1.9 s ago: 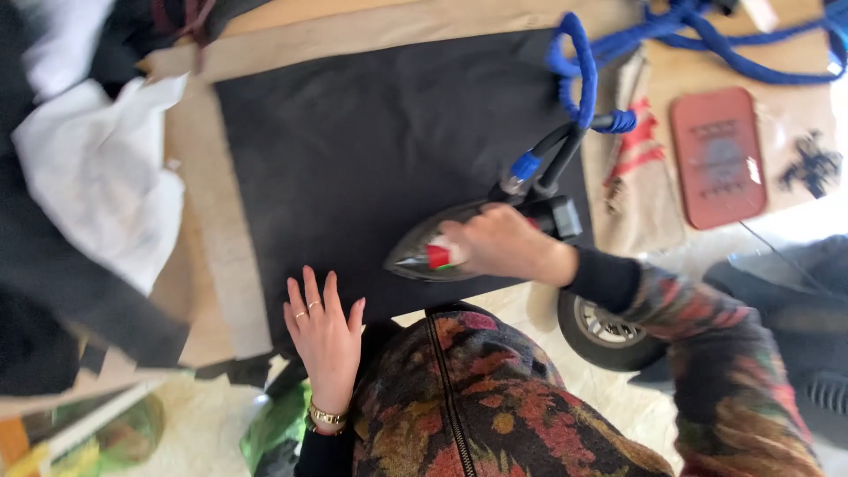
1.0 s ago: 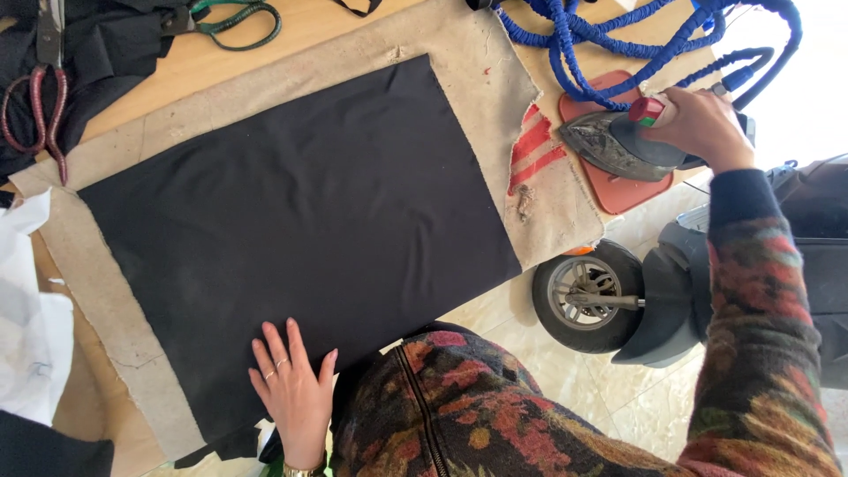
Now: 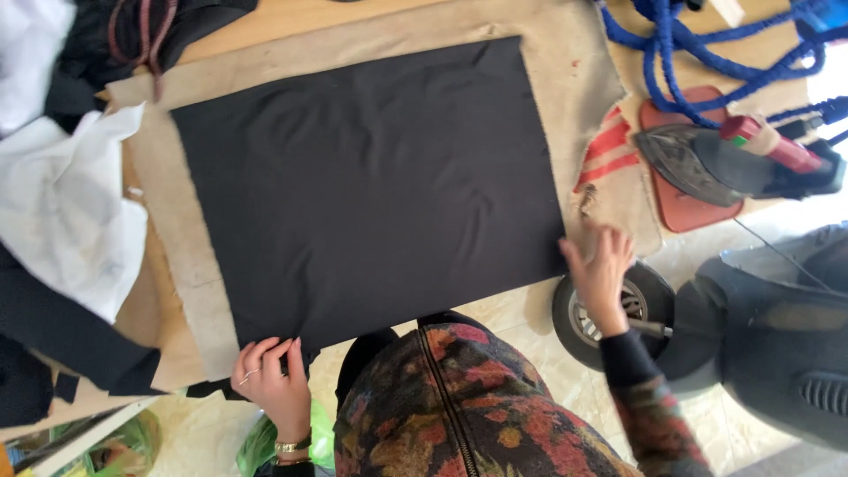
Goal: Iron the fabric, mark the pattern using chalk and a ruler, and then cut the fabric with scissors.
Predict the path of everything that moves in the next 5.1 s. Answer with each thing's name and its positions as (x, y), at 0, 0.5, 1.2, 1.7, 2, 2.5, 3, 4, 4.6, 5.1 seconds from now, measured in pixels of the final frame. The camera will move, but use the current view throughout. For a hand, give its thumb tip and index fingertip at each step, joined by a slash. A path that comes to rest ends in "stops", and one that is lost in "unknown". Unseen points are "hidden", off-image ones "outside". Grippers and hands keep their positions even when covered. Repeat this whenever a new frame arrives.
large black fabric: (371, 192) (380, 194) (371, 213) (364, 167) (381, 162) (377, 167) (339, 137) (366, 203) (373, 208) (390, 189)
left hand: (293, 338)/(289, 344) (286, 346)/(283, 353) (221, 170)/(213, 171) (200, 108)/(163, 83) (269, 260)/(241, 253) (249, 277)/(241, 284) (127, 60)/(39, 30) (251, 423)/(239, 422) (203, 255)/(220, 245) (210, 137)/(185, 127)
right hand: (563, 243)/(587, 223) (561, 246)/(566, 247) (503, 180)/(503, 170) unknown

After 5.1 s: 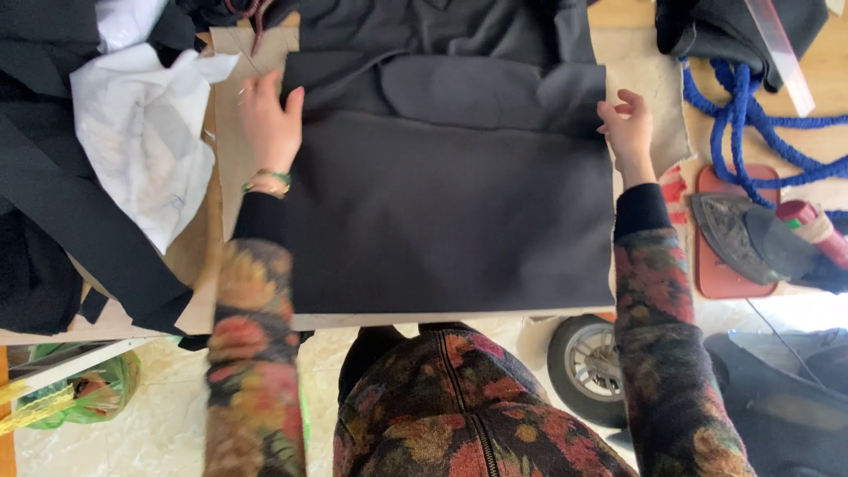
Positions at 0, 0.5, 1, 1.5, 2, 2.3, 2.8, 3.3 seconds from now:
large black fabric: (448, 179) (455, 145) (448, 110) (445, 116) (446, 117) (438, 127) (433, 135) (492, 116)
left hand: (298, 87)/(277, 72) (281, 23)/(276, 36) (310, 157)/(280, 153) (309, 231)/(292, 241) (299, 240)/(299, 252) (297, 269)/(286, 272) (284, 267)/(267, 276) (379, 235)/(358, 198)
right hand: (600, 102)/(617, 92) (615, 36)/(627, 30) (618, 135)/(634, 123) (615, 195)/(625, 187) (630, 197)/(633, 189) (623, 213)/(630, 201) (607, 239)/(613, 227) (547, 220)/(561, 194)

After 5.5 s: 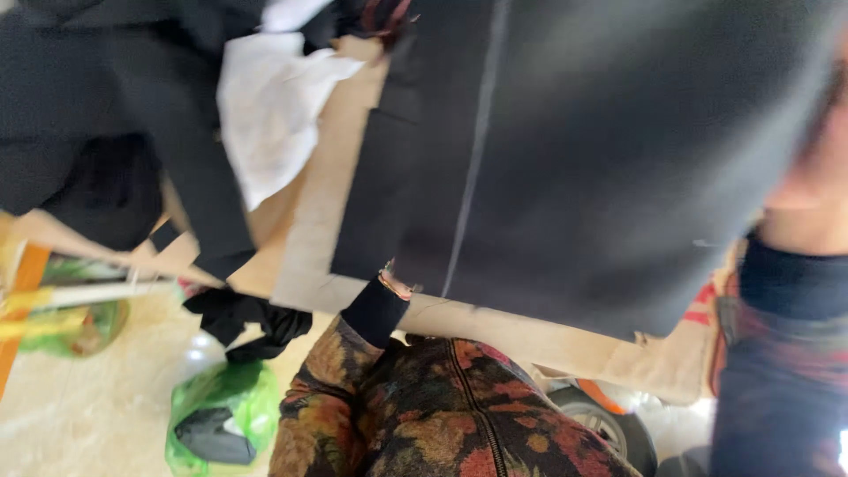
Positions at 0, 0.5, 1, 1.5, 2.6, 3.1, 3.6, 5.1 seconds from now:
chalk-marked black fabric piece: hidden (401, 202) (427, 197) (547, 229) (562, 313) (530, 271) (647, 223) (529, 253)
left hand: (448, 192)/(443, 158) (342, 204)/(364, 179) (354, 193)/(393, 180) (418, 241)/(399, 219) (409, 210)/(475, 225) (451, 207)/(450, 203) (449, 184)/(458, 172) (391, 223)/(384, 227)

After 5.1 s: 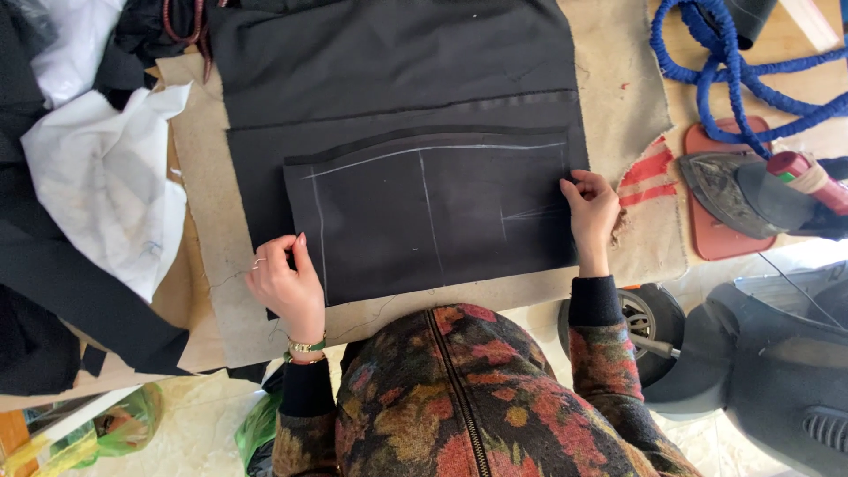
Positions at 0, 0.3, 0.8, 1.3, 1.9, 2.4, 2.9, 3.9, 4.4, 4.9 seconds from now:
chalk-marked black fabric piece: (435, 215) (432, 213) (431, 212) (428, 211) (429, 209) (427, 210) (428, 208) (433, 204) (434, 203) (442, 198)
left hand: (303, 235)/(298, 243) (311, 225)/(298, 230) (302, 216)/(291, 217) (303, 198)/(283, 190) (294, 196)/(286, 202) (293, 188)/(285, 197) (303, 196)/(289, 198) (314, 190)/(300, 202) (320, 199)/(304, 206) (316, 260)/(310, 274)
right hand: (563, 183)/(574, 176) (562, 174)/(570, 176) (562, 166)/(570, 166) (555, 164)/(570, 155) (556, 159)/(568, 160) (557, 154)/(568, 157) (552, 157)/(570, 153) (438, 225)/(444, 209) (433, 188)/(435, 152) (595, 208)/(598, 203)

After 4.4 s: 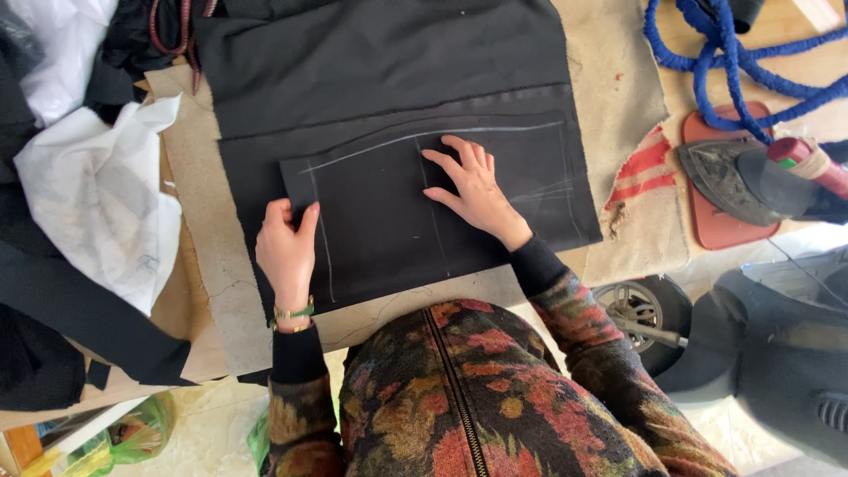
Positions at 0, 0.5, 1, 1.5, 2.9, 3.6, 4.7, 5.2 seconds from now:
left hand: (314, 207)/(299, 215) (314, 267)/(309, 282) (316, 278)/(311, 300) (328, 268)/(303, 263) (468, 217)/(459, 196) (473, 220)/(475, 173) (321, 299)/(313, 303) (324, 279)/(311, 277)
right hand: (428, 191)/(428, 155) (594, 204)/(596, 198) (573, 206)/(582, 207) (571, 207)/(590, 192) (501, 201)/(527, 169) (533, 192)/(569, 169) (425, 259)/(420, 245) (429, 259)/(425, 244)

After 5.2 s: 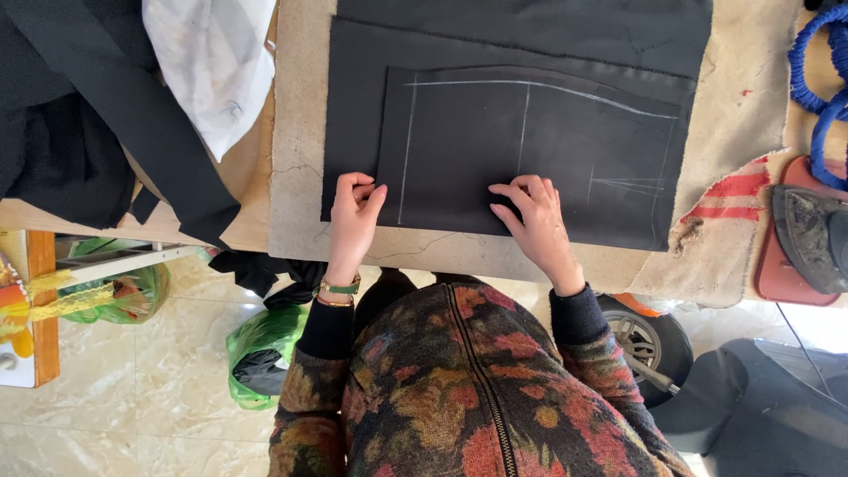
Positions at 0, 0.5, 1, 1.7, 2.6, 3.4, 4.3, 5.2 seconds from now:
large black fabric: (510, 37) (510, 37) (510, 37) (510, 37) (516, 16) (517, 18) (504, 44) (504, 44)
left hand: (382, 190)/(368, 184) (387, 202)/(377, 196) (385, 183)/(374, 170) (567, 247)/(589, 228) (618, 233)/(623, 227) (628, 234)/(618, 238) (576, 217)/(583, 204) (393, 155)/(376, 141)
right hand: (493, 205)/(493, 190) (495, 208)/(495, 193) (603, 193)/(604, 182) (651, 271)/(656, 251) (663, 259)/(663, 246) (661, 258)/(662, 246) (640, 261)/(660, 241) (650, 251)/(646, 236)

